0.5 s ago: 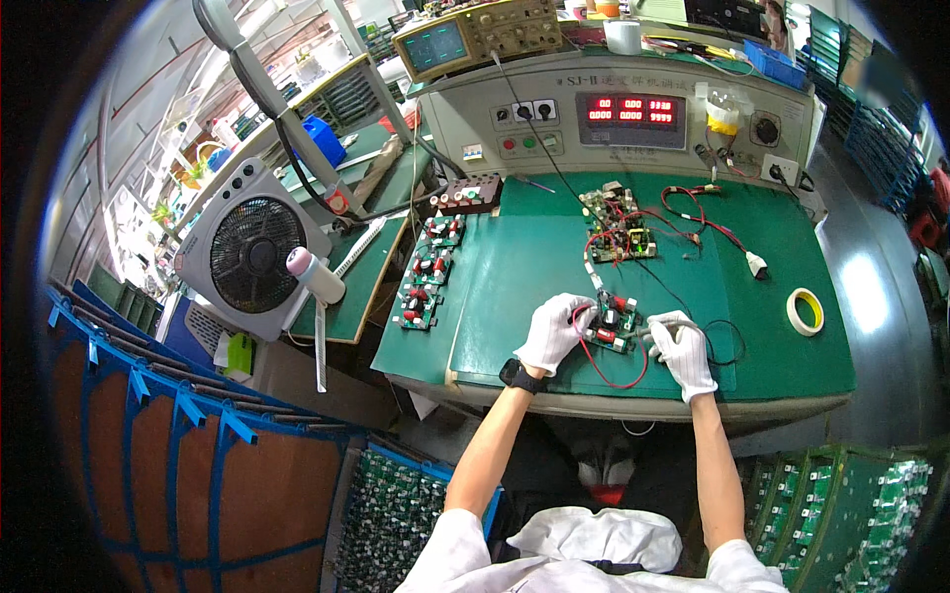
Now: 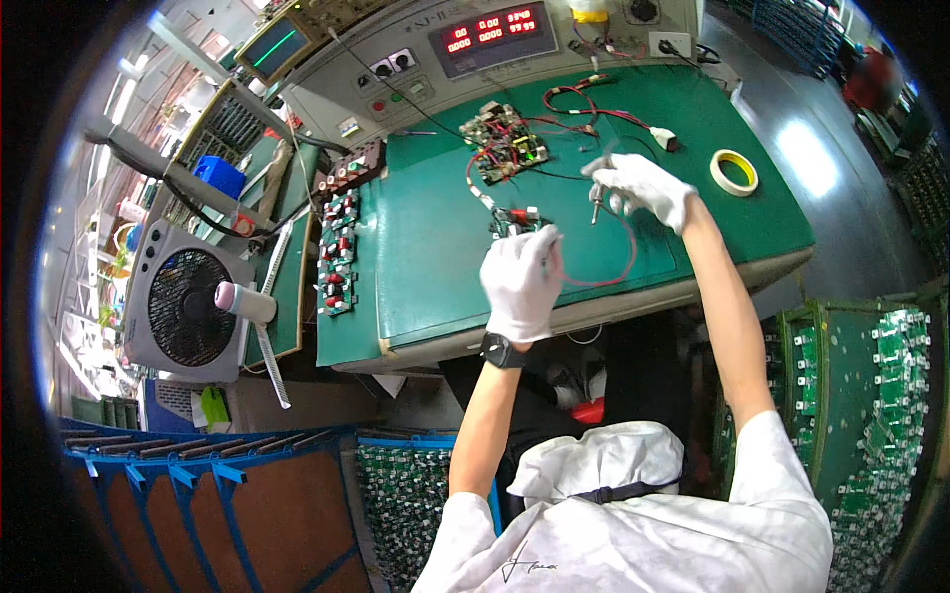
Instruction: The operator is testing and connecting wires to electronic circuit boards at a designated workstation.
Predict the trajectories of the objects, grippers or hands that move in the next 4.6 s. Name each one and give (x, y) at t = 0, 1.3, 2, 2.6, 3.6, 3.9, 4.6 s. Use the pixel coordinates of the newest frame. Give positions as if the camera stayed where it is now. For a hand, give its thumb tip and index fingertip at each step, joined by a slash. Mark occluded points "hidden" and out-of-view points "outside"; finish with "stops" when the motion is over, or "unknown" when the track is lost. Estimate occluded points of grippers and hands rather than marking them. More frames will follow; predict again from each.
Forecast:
small green circuit board with red components: (517, 225) (517, 225) (517, 225) (517, 236) (468, 279) (488, 270) (478, 266)
red and black cable with white connector: (477, 188) (483, 182) (467, 187) (493, 217) (493, 217) (493, 217) (488, 199)
left hand: (553, 242)/(551, 230) (481, 210)/(479, 196) (470, 207)/(477, 201) (506, 255)/(499, 248) (467, 293)/(451, 288) (485, 280)/(473, 279) (487, 269)/(466, 269)
right hand: (598, 174)/(590, 178) (483, 213)/(496, 215) (498, 216)/(517, 218) (672, 169)/(671, 173) (666, 172)/(666, 179) (621, 188)/(615, 179) (517, 195)/(506, 196)

